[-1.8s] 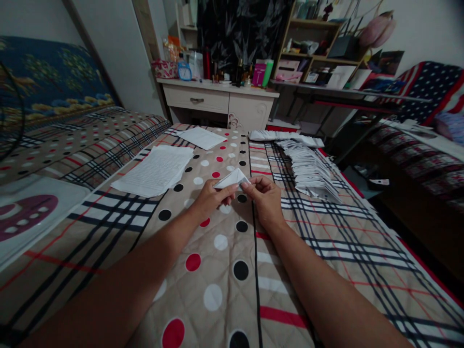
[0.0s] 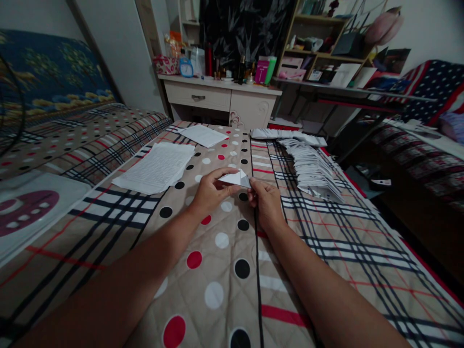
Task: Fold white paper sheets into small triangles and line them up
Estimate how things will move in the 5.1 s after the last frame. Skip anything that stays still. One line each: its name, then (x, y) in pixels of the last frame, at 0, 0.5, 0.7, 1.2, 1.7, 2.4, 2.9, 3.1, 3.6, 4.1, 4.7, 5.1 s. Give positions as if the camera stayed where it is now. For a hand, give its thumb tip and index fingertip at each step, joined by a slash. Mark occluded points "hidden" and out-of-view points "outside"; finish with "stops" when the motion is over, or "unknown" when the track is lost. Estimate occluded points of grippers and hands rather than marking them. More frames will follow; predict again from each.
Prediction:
small folded white paper boat: (236, 179) (236, 178) (228, 180) (230, 184) (247, 186) (241, 186) (234, 187) (233, 194) (241, 182) (235, 180) (238, 189) (239, 189)
left hand: (242, 187)/(237, 172) (239, 187)/(238, 171) (233, 182)/(235, 170) (231, 191)/(237, 184) (236, 193)/(248, 188) (238, 201)/(239, 200) (238, 189)/(228, 176) (240, 187)/(233, 183) (246, 190)/(238, 184) (232, 182)/(230, 181) (235, 181)/(237, 180) (237, 184)/(239, 187)
right hand: (251, 178)/(250, 193) (249, 178)/(248, 192) (239, 184)/(240, 200) (234, 190)/(240, 199) (248, 189)/(245, 194) (246, 188)/(247, 190) (234, 192)/(236, 197) (234, 194)/(238, 202) (243, 185)/(244, 196) (242, 187)/(245, 189) (238, 190)/(240, 193) (241, 188)/(240, 188)

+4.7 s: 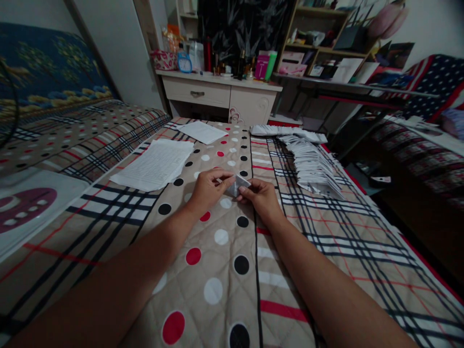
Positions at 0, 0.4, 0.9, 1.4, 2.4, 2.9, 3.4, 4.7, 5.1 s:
small folded white paper boat: (237, 186) (239, 186) (239, 189) (239, 190) (236, 183) (233, 188) (234, 191) (243, 178) (240, 179)
left hand: (235, 178)/(236, 177) (236, 181)/(239, 184) (235, 184)/(237, 187) (221, 182)/(232, 184) (231, 188)/(221, 192) (234, 191)/(235, 186) (226, 184)/(224, 184) (245, 180)/(236, 194) (229, 167)/(233, 192)
right hand: (237, 187)/(239, 189) (240, 185)/(239, 185) (244, 187)/(241, 190) (253, 182)/(251, 183) (248, 180)/(251, 181) (239, 189)/(239, 189) (245, 186)/(244, 189) (252, 172)/(252, 194) (258, 173)/(257, 194)

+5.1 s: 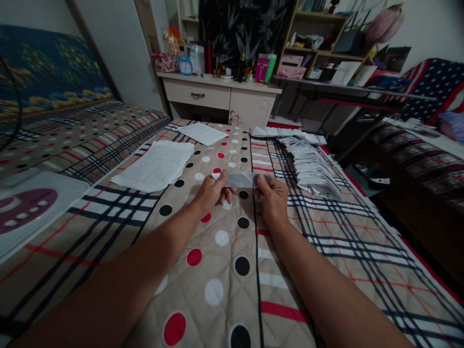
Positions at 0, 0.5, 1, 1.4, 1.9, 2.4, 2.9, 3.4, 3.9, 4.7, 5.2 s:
small folded white paper boat: (241, 180) (239, 179) (238, 176) (237, 183) (238, 184) (236, 189) (238, 188) (245, 176) (257, 160) (256, 154) (260, 155)
left hand: (230, 168)/(233, 194) (229, 172)/(230, 180) (229, 173)/(230, 175) (224, 186)/(232, 175) (234, 189)/(235, 176) (227, 186)/(230, 181) (225, 183)/(231, 180) (226, 177)/(227, 173) (223, 180)/(227, 179) (217, 175)/(221, 171) (205, 173)/(208, 165)
right hand: (258, 174)/(257, 195) (257, 173)/(250, 177) (252, 176)/(249, 172) (248, 184)/(246, 178) (247, 184)/(243, 185) (246, 186)/(243, 184) (252, 187)/(248, 184) (260, 181)/(258, 180) (271, 161)/(270, 161) (263, 164)/(260, 162) (233, 191)/(237, 179)

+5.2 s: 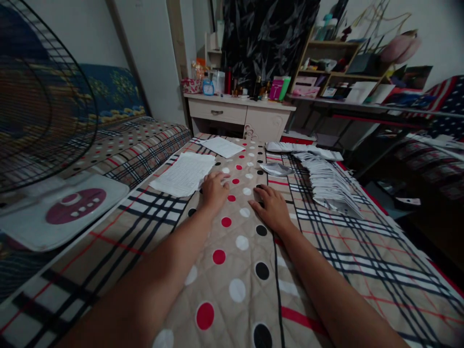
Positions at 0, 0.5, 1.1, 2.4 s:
white sheet with faint writing: (184, 173) (184, 172) (185, 172) (241, 187)
left hand: (225, 183)/(228, 176) (201, 187)/(192, 172) (194, 183)/(189, 183) (215, 193)/(217, 176)
right hand: (251, 201)/(254, 190) (252, 200)/(254, 190) (253, 200)/(254, 190) (257, 203)/(251, 201)

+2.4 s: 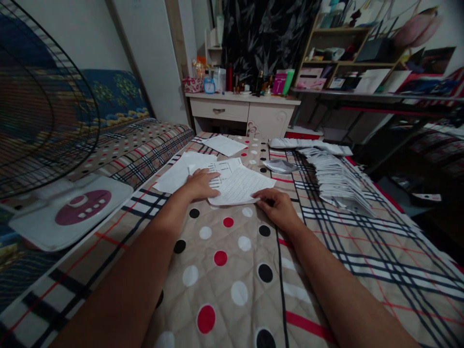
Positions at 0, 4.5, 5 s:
white sheet with faint writing: (243, 186) (249, 207) (262, 192)
white sheet with bold print: (220, 172) hidden (184, 174)
left hand: (217, 192)/(219, 175) (232, 176)/(239, 174) (230, 211)/(248, 187)
right hand: (260, 202)/(254, 200) (266, 203)/(269, 203) (280, 190)/(279, 188)

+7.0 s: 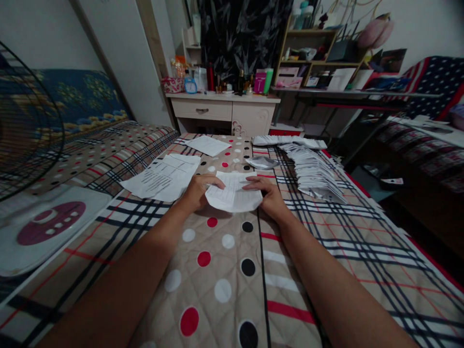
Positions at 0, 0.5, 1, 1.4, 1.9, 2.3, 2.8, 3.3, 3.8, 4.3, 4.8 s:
white sheet with faint writing: (234, 192) (239, 183) (236, 187) (237, 204) (238, 202) (235, 181) (235, 182) (240, 183) stops
left hand: (222, 193)/(223, 190) (222, 191)/(218, 171) (225, 189)/(209, 166) (230, 188)/(226, 182) (220, 185)/(220, 192) (216, 182)/(219, 186) (218, 182)/(220, 182) (233, 195)/(232, 190) (230, 196)/(235, 188) (228, 195)/(233, 191) (232, 196)/(227, 193)
right hand: (245, 195)/(244, 190) (254, 190)/(258, 182) (253, 190)/(256, 175) (250, 186)/(252, 183) (257, 183)/(259, 183) (258, 187)/(256, 176) (246, 193)/(242, 193) (247, 192)/(246, 194) (246, 192)/(247, 192) (261, 188)/(262, 179) (256, 188)/(260, 182)

